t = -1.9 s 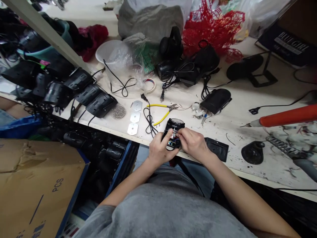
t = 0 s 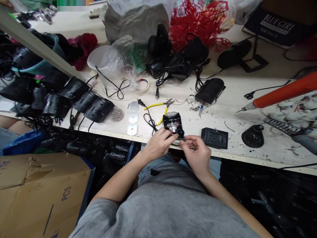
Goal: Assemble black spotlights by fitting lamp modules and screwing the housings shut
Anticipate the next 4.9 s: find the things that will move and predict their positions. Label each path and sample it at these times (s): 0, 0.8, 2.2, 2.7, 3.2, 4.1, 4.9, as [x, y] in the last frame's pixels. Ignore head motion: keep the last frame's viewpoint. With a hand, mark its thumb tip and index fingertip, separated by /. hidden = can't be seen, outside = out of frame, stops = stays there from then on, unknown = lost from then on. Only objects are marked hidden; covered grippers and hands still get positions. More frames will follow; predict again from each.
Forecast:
black curved housing cover: [210, 91] [210, 91] [210, 91] [210, 91] [206, 91] [179, 123] [176, 127]
left hand: [171, 139]/[177, 136] [174, 139]/[180, 135] [174, 139]/[180, 136] [170, 139]/[177, 136] [172, 145]/[168, 111] [161, 142]/[147, 113] [169, 140]/[166, 112]
right hand: [183, 140]/[184, 139] [184, 136]/[182, 136] [181, 141]/[179, 144] [196, 119]/[189, 116] [195, 102]/[207, 81] [176, 142]/[176, 116] [174, 142]/[170, 119]

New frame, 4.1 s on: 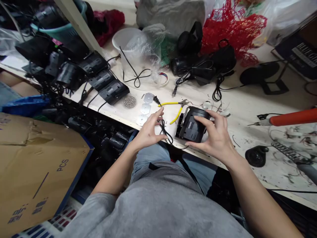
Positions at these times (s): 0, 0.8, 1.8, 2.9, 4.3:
black spotlight body with lamp module: [181, 126] [181, 129] [186, 128] [173, 115] [165, 110]
black curved housing cover: [194, 124] [188, 127] [189, 126] [185, 114] [178, 107]
left hand: [170, 138]/[163, 106] [177, 138]/[182, 111] [181, 139]/[187, 112] [185, 119]/[180, 110] [175, 105]/[179, 103]
right hand: [185, 142]/[194, 117] [181, 141]/[185, 119] [182, 140]/[188, 117] [177, 127]/[185, 118] [193, 123]/[192, 130]

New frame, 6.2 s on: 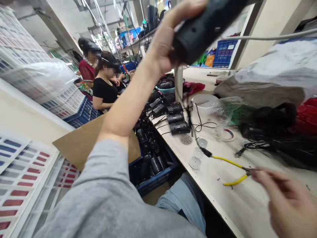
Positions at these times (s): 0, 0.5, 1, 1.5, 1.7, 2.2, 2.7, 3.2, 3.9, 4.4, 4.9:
black spotlight body with lamp module: [208, 28] [142, 75] [126, 73] [211, 166] [236, 185] [267, 210] [269, 214] [278, 223] [273, 219] [271, 217] [272, 223]
black curved housing cover: [208, 25] [142, 74] [126, 71] [209, 166] [233, 185] [266, 209] [268, 210] [277, 221] [273, 218] [271, 216] [272, 222]
left hand: [186, 9]/[215, 12] [139, 69]/[137, 69] [122, 65]/[121, 64] [201, 162]/[196, 151] [235, 195]/[218, 168] [264, 226]/[244, 187] [252, 217]/[255, 187] outside/[284, 219] [276, 235]/[273, 212] outside/[272, 212] outside/[262, 214]

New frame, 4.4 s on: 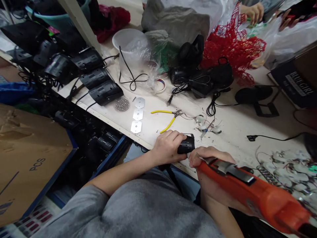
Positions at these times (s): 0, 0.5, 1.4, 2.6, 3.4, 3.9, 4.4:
black spotlight body with lamp module: [184, 144] [185, 148] [173, 149] [174, 146] stops
black curved housing cover: [184, 143] [185, 147] [173, 149] stops
orange electric screwdriver: [250, 192] [262, 154] [226, 165] [187, 196] hidden hidden [217, 139]
black spotlight with cord: [106, 92] [106, 92] [106, 92] [106, 92] [106, 92] [97, 93] [154, 124]
left hand: [188, 153]/[185, 138] [192, 159]/[181, 143] [172, 162]/[171, 135] [172, 158]/[171, 137] [168, 143]/[160, 117] [104, 103]/[85, 90] [156, 136]/[147, 118]
right hand: [226, 168]/[201, 151] outside/[230, 134] [256, 169]/[198, 132] [201, 170]/[182, 162] unknown

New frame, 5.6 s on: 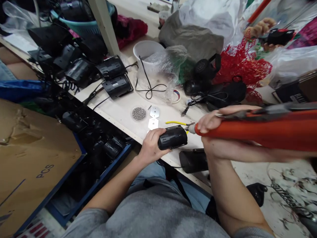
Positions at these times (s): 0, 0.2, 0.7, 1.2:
orange electric screwdriver: [263, 130] [237, 115] [221, 111] [199, 120]
black spotlight with cord: [172, 138] [172, 139] [172, 139] [166, 140]
left hand: [171, 147]/[166, 131] [171, 147]/[166, 129] [171, 149]/[163, 123] [171, 148]/[164, 125]
right hand: [301, 143]/[218, 112] [262, 130]/[200, 110] [253, 126]/[194, 110] [218, 133]/[171, 118]

